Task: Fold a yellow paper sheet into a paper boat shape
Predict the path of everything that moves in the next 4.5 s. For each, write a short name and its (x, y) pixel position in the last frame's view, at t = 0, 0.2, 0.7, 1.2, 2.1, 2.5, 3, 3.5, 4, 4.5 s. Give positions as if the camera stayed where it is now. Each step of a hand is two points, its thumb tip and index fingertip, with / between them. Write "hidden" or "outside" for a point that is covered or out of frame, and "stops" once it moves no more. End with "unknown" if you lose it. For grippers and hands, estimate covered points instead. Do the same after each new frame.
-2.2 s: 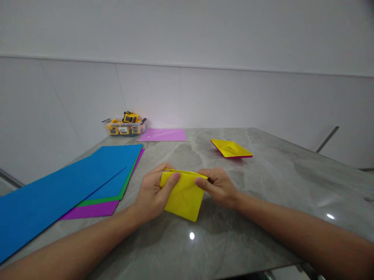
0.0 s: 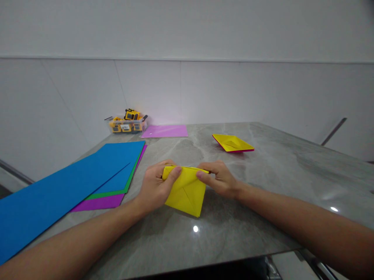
folded yellow paper sheet: (186, 190) (186, 191) (186, 189) (185, 187) (186, 191) (187, 189) (187, 188) (187, 183) stops
right hand: (197, 174)/(201, 183) (198, 174)/(203, 183) (198, 171)/(207, 184) (192, 179)/(202, 183) (199, 173)/(210, 185) (192, 181)/(205, 186) (196, 175)/(206, 186) (195, 171)/(201, 181) (197, 167)/(196, 176) (196, 162)/(194, 175)

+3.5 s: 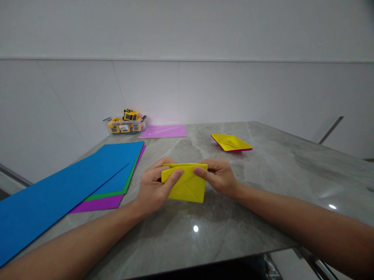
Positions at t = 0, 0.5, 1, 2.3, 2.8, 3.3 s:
folded yellow paper sheet: (185, 183) (187, 180) (186, 180) (188, 179) (189, 189) (190, 193)
right hand: (193, 171)/(200, 181) (195, 167)/(194, 176) (194, 162)/(193, 175) (190, 168)/(190, 177) (198, 166)/(210, 180) (199, 167)/(211, 185)

